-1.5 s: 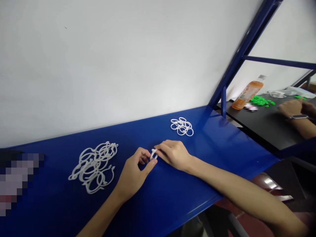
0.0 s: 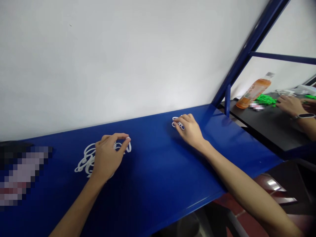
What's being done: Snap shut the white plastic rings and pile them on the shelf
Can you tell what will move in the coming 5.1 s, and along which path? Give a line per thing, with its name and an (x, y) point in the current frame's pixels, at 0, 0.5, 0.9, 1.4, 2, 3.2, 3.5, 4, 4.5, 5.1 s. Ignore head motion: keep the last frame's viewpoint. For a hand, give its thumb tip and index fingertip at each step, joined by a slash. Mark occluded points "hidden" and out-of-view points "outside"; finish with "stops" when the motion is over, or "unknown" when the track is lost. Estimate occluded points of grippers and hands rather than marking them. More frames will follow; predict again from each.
white plastic snap ring: (128, 145) (148, 154) (150, 155) (153, 156) (182, 122) hidden hidden hidden hidden hidden
white plastic snap ring: hidden hidden hidden hidden hidden (127, 150) (135, 148) (144, 152) (156, 143) (159, 137)
white plastic snap ring: hidden hidden hidden hidden hidden hidden hidden (139, 147) (149, 145) (145, 142)
left hand: (129, 138)/(128, 137) (148, 148)/(146, 146) (149, 149)/(145, 146) (149, 151)/(146, 145) (126, 148)/(130, 142) (133, 143)/(131, 141) (131, 141)/(130, 140) (136, 141)/(135, 140) (143, 145)/(143, 145) (138, 146)/(138, 146)
right hand: (175, 123)/(173, 122) (151, 167)/(149, 144) (149, 173)/(148, 151) (154, 166)/(152, 153) (180, 126)/(179, 117) (193, 117)/(191, 116) (193, 117)/(192, 116) (178, 121)/(177, 114) (160, 140)/(158, 138) (163, 134)/(157, 132)

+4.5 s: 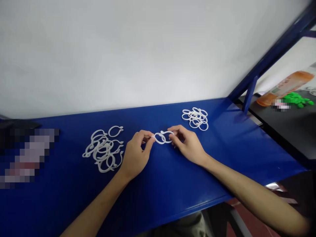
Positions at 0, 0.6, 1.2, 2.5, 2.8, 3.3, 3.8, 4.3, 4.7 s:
white plastic snap ring: (167, 137) (171, 131) (164, 146) (162, 154) (163, 160) (209, 110) (209, 115) (210, 117) (211, 118)
white plastic snap ring: (159, 138) (154, 134) (155, 138) (155, 138) (155, 138) (155, 138) (154, 138) (156, 137) (167, 145)
left hand: (153, 138)/(153, 138) (147, 137)/(147, 138) (160, 143)/(162, 141) (158, 146)/(160, 148) (159, 150)/(161, 153) (153, 144)/(148, 132) (155, 143)/(149, 131) (156, 142)/(150, 129) (162, 150)/(162, 136)
right hand: (172, 135)/(169, 131) (175, 128)/(168, 125) (166, 139)/(161, 139) (166, 148)/(162, 149) (166, 155)/(163, 155) (208, 113)/(208, 113) (208, 112)/(207, 115) (211, 105)/(211, 109) (170, 142)/(167, 136)

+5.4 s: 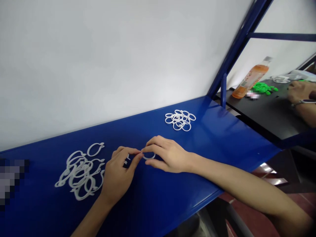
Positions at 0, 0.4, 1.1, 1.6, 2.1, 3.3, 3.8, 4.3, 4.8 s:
white plastic snap ring: (149, 155) (148, 159) (147, 161) (191, 120) (193, 123) (193, 126) stops
white plastic snap ring: (126, 160) (126, 160) (126, 160) (126, 160) (126, 160) (144, 157) (148, 153) (150, 157) (153, 162)
left hand: (140, 152)/(138, 154) (142, 156)/(138, 152) (145, 154)/(142, 158) (133, 152)/(129, 145) (134, 154)/(129, 147) (135, 151)/(142, 144) (142, 154)/(141, 153) (142, 153)/(143, 155) (141, 157)/(145, 163)
right hand: (145, 165)/(142, 153) (149, 152)/(145, 152) (150, 158)/(145, 159) (193, 119)/(192, 121) (192, 125)/(191, 126) (143, 171)/(135, 149) (146, 166)/(145, 147) (150, 151)/(147, 153) (152, 154)/(150, 160)

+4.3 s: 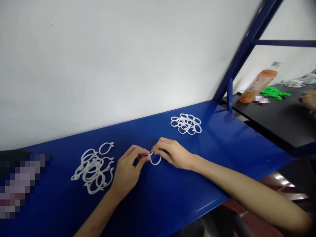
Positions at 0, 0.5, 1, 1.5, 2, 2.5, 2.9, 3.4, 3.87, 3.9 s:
white plastic snap ring: (156, 158) (159, 163) (159, 168) (178, 129) (189, 130) (183, 138) stops
white plastic snap ring: (105, 148) (105, 148) (105, 148) (118, 150) (132, 151) (149, 154) (153, 154) (156, 158) (154, 169) (154, 169)
left hand: (149, 154)/(149, 155) (148, 158)/(151, 164) (147, 159)/(151, 168) (125, 144)/(118, 137) (122, 148)/(123, 143) (140, 152)/(142, 151) (145, 154)/(144, 153) (150, 158)/(148, 153) (146, 158)/(150, 157) (146, 157)/(149, 156)
right hand: (156, 152)/(153, 154) (158, 155)/(156, 161) (158, 160)/(157, 166) (179, 125)/(176, 126) (189, 127)/(187, 127) (159, 152)/(156, 141) (151, 170)/(148, 151) (155, 155)/(151, 155) (153, 164)/(149, 167) (153, 164)/(149, 166)

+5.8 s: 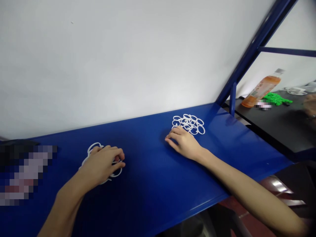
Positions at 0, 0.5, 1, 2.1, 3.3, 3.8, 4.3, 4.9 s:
white plastic snap ring: (117, 165) (157, 160) (162, 159) (160, 161) hidden hidden (181, 135) (181, 135)
white plastic snap ring: hidden hidden hidden hidden hidden (132, 147) (155, 153) (155, 153)
white plastic snap ring: hidden hidden hidden hidden hidden (128, 149) (146, 148) (149, 151)
left hand: (123, 163)/(122, 162) (153, 153)/(154, 153) (156, 155)/(154, 151) (149, 154)/(154, 157) (131, 147)/(132, 144) (132, 149)/(135, 146) (148, 155)/(150, 151) (153, 157)/(153, 154)
right hand: (167, 140)/(166, 140) (158, 157)/(153, 148) (159, 154)/(156, 156) (162, 156)/(159, 157) (175, 131)/(176, 129) (169, 140)/(168, 137) (160, 153)/(157, 154) (158, 161)/(156, 156)

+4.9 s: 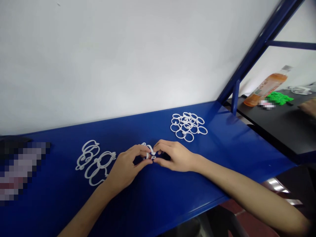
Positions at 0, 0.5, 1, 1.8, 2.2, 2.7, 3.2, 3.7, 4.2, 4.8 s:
white plastic snap ring: (152, 153) (152, 151) (153, 147) (157, 167) (157, 168) (173, 131) (176, 127) stops
white plastic snap ring: (146, 150) (146, 150) (139, 150) (140, 148) (140, 148) (140, 148) (142, 148) (158, 150) (157, 163) (158, 168)
left hand: (150, 157)/(150, 153) (150, 155)/(150, 153) (143, 152)/(144, 143) (146, 157)/(153, 163) (146, 156)/(153, 162) (140, 149)/(132, 138) (146, 151)/(142, 138) (154, 156)/(153, 143) (148, 153)/(150, 154) (147, 155)/(149, 166)
right hand: (156, 161)/(153, 155) (155, 165)/(154, 159) (158, 152)/(158, 153) (157, 161)/(155, 164) (157, 164)/(156, 166) (173, 127)/(171, 125) (176, 124)/(176, 122) (158, 148)/(158, 147) (157, 157)/(156, 160) (160, 161)/(155, 166)

